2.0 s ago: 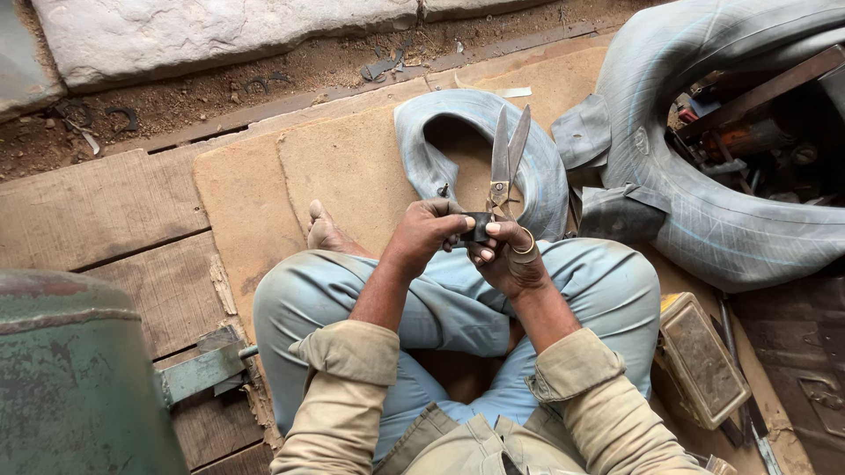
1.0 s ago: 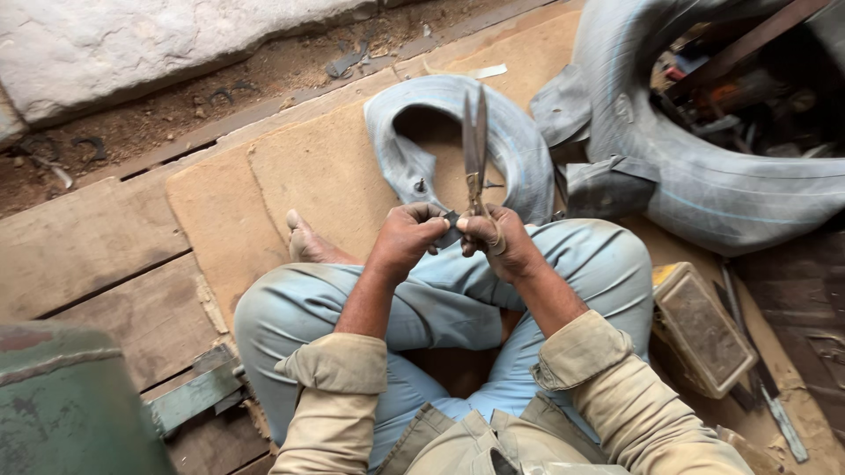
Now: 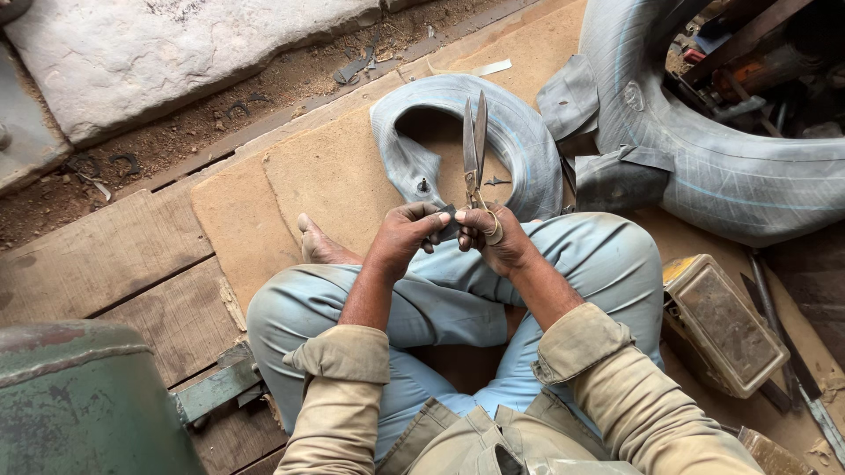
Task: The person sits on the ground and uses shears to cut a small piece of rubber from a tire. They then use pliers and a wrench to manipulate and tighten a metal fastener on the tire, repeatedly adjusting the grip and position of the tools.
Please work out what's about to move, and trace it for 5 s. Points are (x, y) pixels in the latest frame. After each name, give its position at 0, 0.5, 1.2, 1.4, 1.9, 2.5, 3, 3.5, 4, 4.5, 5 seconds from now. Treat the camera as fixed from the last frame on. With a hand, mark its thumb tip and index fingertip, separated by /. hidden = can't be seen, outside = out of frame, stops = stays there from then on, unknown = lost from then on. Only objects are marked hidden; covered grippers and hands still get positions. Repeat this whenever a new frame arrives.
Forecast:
large metal shears: (473, 178) (477, 193) (447, 210) (451, 208) (459, 213) (455, 225) (459, 220) (466, 227) stops
small dark rubber patch: (448, 223) (425, 196) (433, 187) (436, 185) (431, 183) (419, 182) (439, 192) (435, 187) (434, 189) (434, 183) (435, 181)
left hand: (445, 216)/(446, 221) (416, 194)/(419, 197) (424, 182)/(425, 187) (428, 181)/(430, 185) (423, 178)/(428, 185) (410, 173)/(414, 178) (434, 186)/(433, 195) (439, 198)/(437, 188) (439, 199)/(426, 172) (429, 192)/(414, 166) (428, 191)/(415, 168)
right hand: (459, 213)/(461, 222) (472, 210)/(466, 228) (456, 232)/(449, 260) (460, 232)/(455, 259) (456, 246)/(466, 262) (450, 271)/(469, 277) (467, 253)/(473, 270) (465, 260)/(480, 275) (463, 264)/(478, 277) (465, 272)/(480, 282) (464, 272)/(476, 281)

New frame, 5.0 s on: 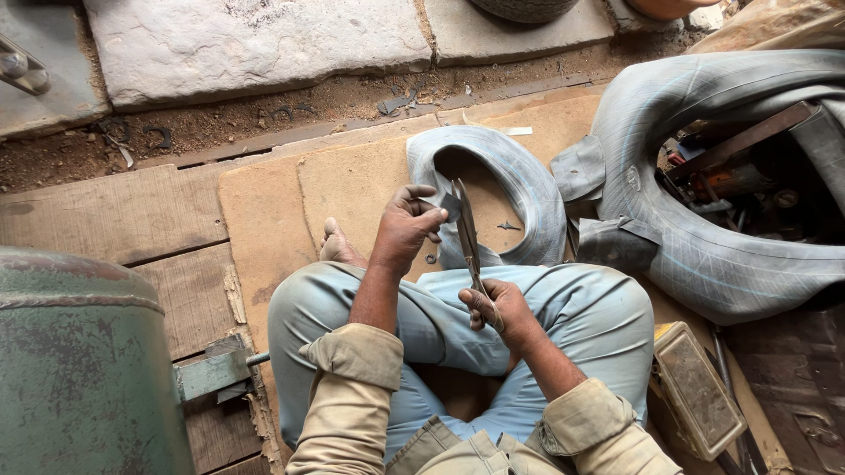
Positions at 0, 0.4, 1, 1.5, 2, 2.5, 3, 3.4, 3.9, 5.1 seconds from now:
large metal shears: (471, 255) (475, 250) (472, 258) (469, 260) (459, 245) (469, 220) (479, 209) (474, 210) (472, 206) (568, 217)
small dark rubber patch: (450, 207) (457, 219) (444, 212) (445, 218) (429, 204) (407, 190) (440, 242) (445, 248) (445, 249) (408, 261)
left hand: (443, 213)/(433, 193) (450, 221)/(451, 208) (438, 211)/(431, 192) (446, 218)/(436, 197) (425, 208)/(408, 172) (404, 195)/(401, 187) (435, 241)/(437, 233) (434, 237)/(439, 246) (437, 234)/(441, 245) (414, 271)/(415, 268)
right hand: (462, 292)/(468, 304) (469, 285)/(472, 300) (461, 299)/(474, 311) (457, 301)/(470, 313) (448, 282)/(467, 293) (459, 258)/(468, 270) (467, 237)/(457, 244) (459, 241)/(460, 253) (457, 239)/(460, 248) (549, 230)/(545, 237)

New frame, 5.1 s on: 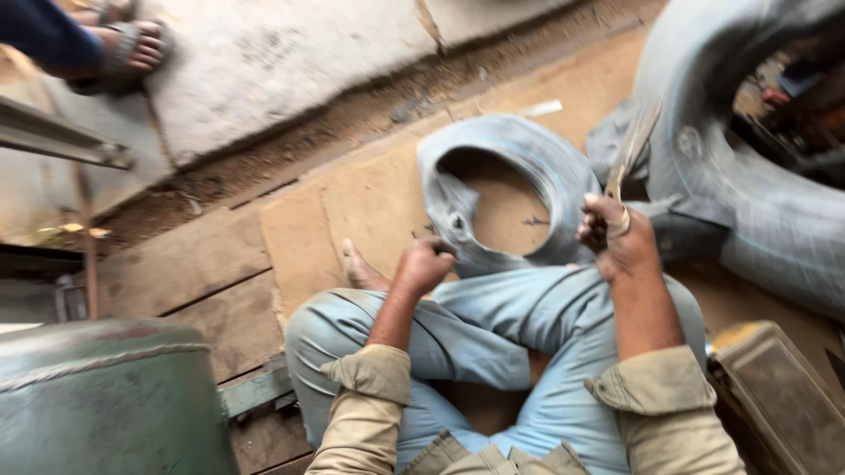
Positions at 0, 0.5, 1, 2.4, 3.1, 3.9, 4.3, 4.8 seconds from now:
large metal shears: (617, 178) (630, 185) (549, 181) (785, 194) (785, 186) (812, 176) (780, 155) (528, 224)
small dark rubber patch: hidden hidden hidden hidden (634, 198) (621, 211) (621, 181) (460, 206)
large grey rubber flap with a hole: (687, 230) (687, 230) (687, 230) (635, 217) (560, 113) (726, 142) stops
left hand: (449, 256)/(452, 252) (526, 164)/(516, 135) (525, 194)/(521, 180) (605, 220)/(581, 205) (550, 139)/(544, 130) (605, 209)/(612, 204) (604, 176)/(609, 176) (450, 205)/(448, 190)
right hand: (591, 198)/(590, 205) (600, 205)/(597, 215) (540, 213)/(546, 218) (780, 182)/(750, 193) (769, 179)/(742, 189) (787, 172)/(752, 181) (752, 165)/(721, 178) (530, 246)/(512, 269)

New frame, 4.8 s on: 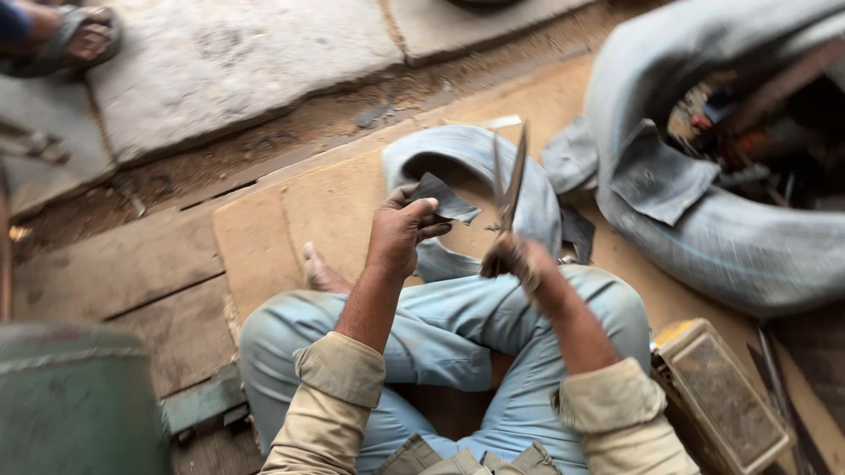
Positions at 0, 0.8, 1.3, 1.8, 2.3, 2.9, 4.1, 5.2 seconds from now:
large metal shears: (507, 218) (433, 236) (443, 240) (469, 234) (456, 243) (464, 236) (475, 248) (468, 247)
small dark rubber patch: (444, 199) (406, 207) (411, 203) (429, 209) (426, 207) (433, 209) (441, 220) (441, 226)
left hand: (433, 198)/(430, 185) (411, 202)/(418, 208) (420, 201)/(427, 208) (436, 208)/(441, 217) (435, 208)/(438, 215) (442, 212)/(443, 222) (443, 218)/(442, 226) (439, 215)/(438, 221)
right hand: (510, 238)/(491, 262) (434, 261)/(439, 284) (431, 276)/(448, 291) (452, 262)/(462, 276) (450, 269)/(451, 282) (455, 264)/(462, 278) (468, 286)/(480, 300) (467, 279)/(470, 292)

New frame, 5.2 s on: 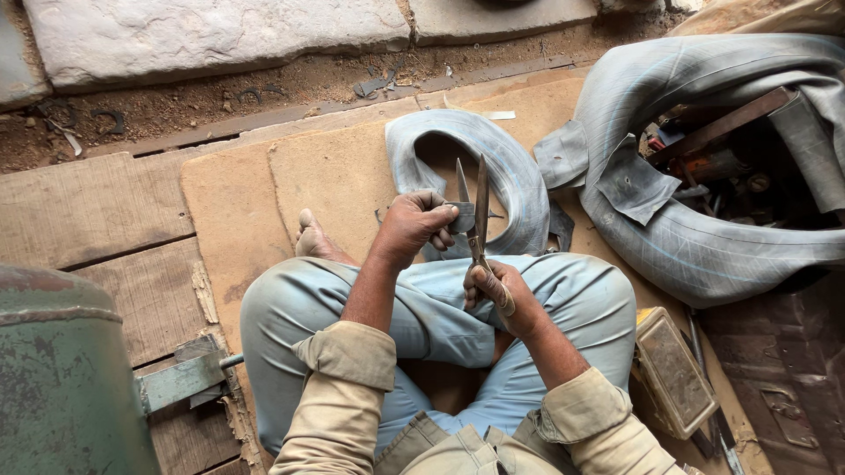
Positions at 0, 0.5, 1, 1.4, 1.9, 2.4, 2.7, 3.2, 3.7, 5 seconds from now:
large metal shears: (477, 241) (480, 247) (479, 249) (474, 259) (478, 251) (484, 248) (486, 251) (485, 254) (513, 214) (479, 203)
small dark rubber patch: (462, 216) (457, 217) (454, 216) (445, 211) (453, 207) (461, 213) (458, 210) (455, 208) (464, 213) (462, 224)
left hand: (455, 207)/(451, 213) (451, 207)/(448, 213) (449, 205)/(447, 211) (443, 196)/(441, 204) (457, 210)/(443, 180) (460, 217)/(439, 173) (454, 213)/(436, 172) (445, 206)/(439, 183) (451, 209)/(454, 201) (456, 221)/(461, 216)
right hand: (478, 271)/(470, 286) (477, 283)/(479, 296) (472, 289)/(478, 302) (465, 303)/(481, 316) (467, 291)/(471, 301) (475, 286)/(482, 298) (474, 292)/(487, 303) (474, 298)/(489, 311) (490, 252)/(483, 247) (481, 212)/(471, 229)

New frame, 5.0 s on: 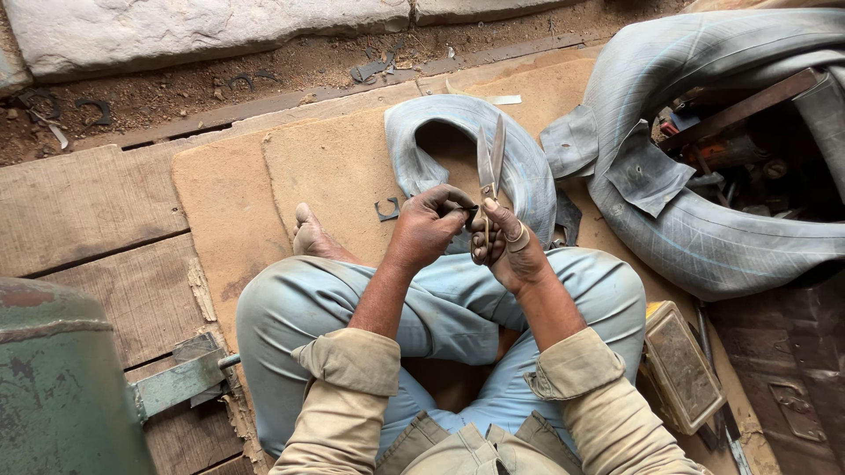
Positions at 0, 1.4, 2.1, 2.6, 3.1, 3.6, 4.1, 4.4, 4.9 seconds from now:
large metal shears: (490, 193) (490, 190) (495, 184) (478, 224) (480, 224) (480, 223) (646, 216) (623, 257) (585, 270)
small dark rubber patch: (471, 215) (467, 218) (464, 215) (458, 207) (455, 215) (456, 208) (455, 199) (438, 207) (410, 209)
left hand: (464, 213)/(471, 207) (460, 213)/(466, 209) (463, 202)/(468, 211) (453, 198)/(461, 206) (456, 201)/(461, 210) (453, 202)/(460, 206) (444, 195)/(457, 192) (433, 201)/(440, 197) (410, 204)/(413, 203)
right hand: (491, 203)/(480, 220) (480, 214)/(479, 222) (475, 221)/(474, 226) (456, 268)/(489, 256) (458, 276)/(496, 259) (461, 264)/(498, 261) (614, 235)/(643, 243) (613, 283)/(629, 279) (624, 286)/(619, 275)

